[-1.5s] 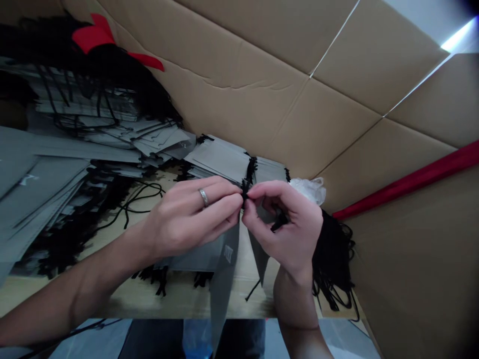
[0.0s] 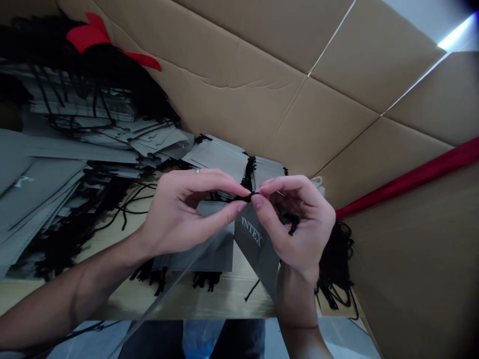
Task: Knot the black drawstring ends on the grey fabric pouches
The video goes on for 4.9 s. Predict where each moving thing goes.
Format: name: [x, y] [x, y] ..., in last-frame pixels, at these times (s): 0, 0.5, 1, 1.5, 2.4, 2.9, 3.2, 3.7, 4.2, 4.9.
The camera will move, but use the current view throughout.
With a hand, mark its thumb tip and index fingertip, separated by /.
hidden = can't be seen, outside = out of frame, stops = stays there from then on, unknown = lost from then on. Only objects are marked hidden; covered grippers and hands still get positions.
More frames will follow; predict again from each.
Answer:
grey INTEX drawstring pouch: [191, 259] [222, 281] [226, 261] [200, 287] [221, 250] [201, 270] [199, 274] [220, 252] [223, 273] [232, 281]
bunch of grey INTEX drawstring pouches: [258, 247] [264, 251] [279, 265] [262, 261] [277, 263] [263, 250] [262, 247] [261, 241] [256, 241] [257, 239]
left hand: [245, 207]/[253, 201] [248, 214]/[248, 224] [244, 215]/[239, 228] [229, 224]/[205, 244] [235, 208]/[238, 214] [231, 208]/[228, 221] [235, 202]/[236, 214] [244, 207]/[245, 206] [245, 201]/[249, 198] [254, 213]/[263, 209]
right hand: [254, 197]/[259, 196] [257, 196]/[262, 202] [236, 222]/[243, 207] [234, 230]/[244, 222] [236, 218]/[244, 217] [235, 219]/[244, 213] [238, 211]/[243, 203] [245, 203]/[249, 199] [275, 209]/[282, 206] [298, 172]/[304, 185]

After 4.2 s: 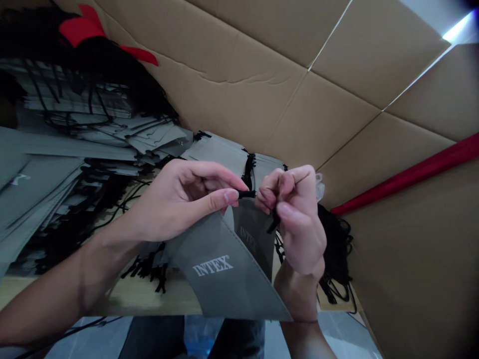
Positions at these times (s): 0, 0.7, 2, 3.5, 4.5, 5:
grey INTEX drawstring pouch: [222, 269] [232, 276] [239, 279] [239, 280] [226, 246] [225, 253]
bunch of grey INTEX drawstring pouches: [255, 237] [257, 235] [268, 263] [268, 262] [271, 245] [273, 260]
left hand: [245, 197]/[248, 195] [253, 209]/[262, 206] [260, 216]/[268, 213] [263, 217]/[265, 214] [254, 203]/[247, 202] [235, 206]/[239, 210]
right hand: [274, 205]/[282, 202] [298, 168]/[304, 181] [289, 165]/[288, 179] [287, 164]/[287, 178] [245, 203]/[247, 199] [233, 210]/[231, 211]

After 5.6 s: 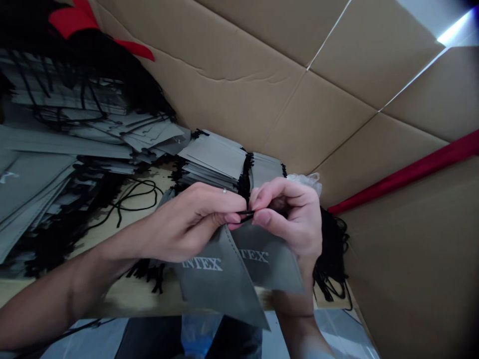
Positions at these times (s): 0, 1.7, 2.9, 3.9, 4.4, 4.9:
grey INTEX drawstring pouch: [213, 271] [161, 297] [195, 227] [194, 231] [192, 229] [189, 227]
bunch of grey INTEX drawstring pouches: [266, 259] [252, 248] [279, 271] [251, 306] [253, 299] [250, 300]
right hand: [246, 225]/[256, 210] [241, 205]/[247, 201] [228, 248]/[217, 242] [203, 268]/[220, 221] [198, 269]/[215, 217] [182, 266]/[206, 218]

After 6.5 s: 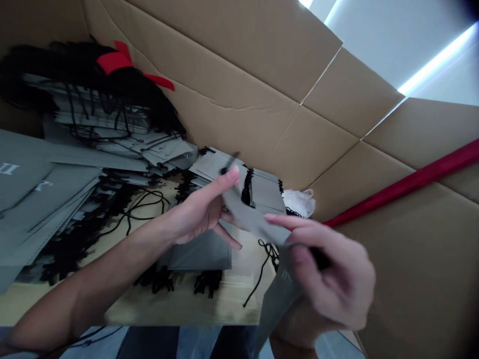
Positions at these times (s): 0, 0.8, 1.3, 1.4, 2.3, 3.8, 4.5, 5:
bunch of grey INTEX drawstring pouches: [281, 294] [272, 263] [248, 284] [257, 278] [266, 268] [268, 275] [263, 271] [265, 273]
grey INTEX drawstring pouch: [251, 214] [223, 215] [226, 230] [220, 230] [232, 244] [221, 255] [214, 268] [215, 256]
right hand: [276, 251]/[266, 260] [272, 204]/[263, 204] [244, 214]/[238, 218] [250, 213]/[243, 209] [260, 215]/[268, 216] [252, 222]/[248, 225] [249, 222]/[247, 220] [249, 222]/[249, 220]

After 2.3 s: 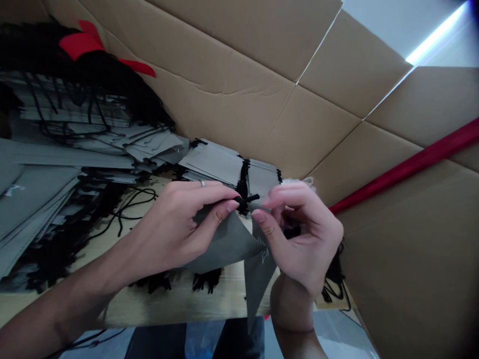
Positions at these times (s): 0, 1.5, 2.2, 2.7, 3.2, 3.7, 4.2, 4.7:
bunch of grey INTEX drawstring pouches: [260, 267] [263, 274] [257, 270] [259, 272] [257, 273] [255, 269] [263, 270] [268, 271]
grey INTEX drawstring pouch: [221, 242] [210, 255] [201, 270] [203, 256] [214, 247] [212, 261] [220, 240] [222, 246]
left hand: [236, 202]/[242, 204] [227, 217]/[227, 225] [229, 216]/[229, 219] [228, 213]/[227, 216] [233, 207]/[230, 217] [232, 207]/[232, 208] [244, 199]/[248, 201] [242, 207]/[239, 197]
right hand: [253, 208]/[260, 208] [244, 216]/[240, 220] [242, 216]/[239, 214] [241, 216]/[241, 214] [238, 208]/[237, 209] [244, 208]/[244, 207] [254, 206]/[255, 205] [245, 204]/[248, 204]

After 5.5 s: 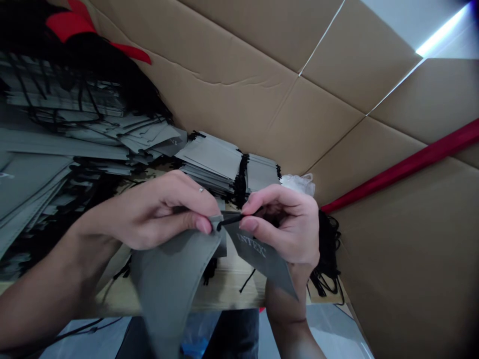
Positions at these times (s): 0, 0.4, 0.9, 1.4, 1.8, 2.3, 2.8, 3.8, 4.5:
bunch of grey INTEX drawstring pouches: [263, 255] [263, 257] [257, 256] [255, 260] [252, 257] [257, 248] [261, 253] [238, 260] [240, 253]
grey INTEX drawstring pouch: [172, 274] [186, 265] [199, 250] [200, 260] [213, 254] [214, 253] [219, 240] [203, 250] [187, 254]
left hand: [217, 219]/[200, 238] [223, 206]/[227, 214] [227, 200]/[220, 217] [232, 202]/[229, 201] [225, 199]/[226, 199] [232, 200]/[234, 200] [227, 178]/[223, 206] [208, 150]/[178, 195] [229, 180]/[223, 199]
right hand: [229, 220]/[239, 212] [233, 209]/[240, 197] [234, 199]/[236, 198] [236, 189]/[243, 200] [226, 194]/[231, 202] [240, 185]/[246, 195] [227, 196]/[233, 196] [208, 208]/[218, 206] [226, 195]/[231, 196]

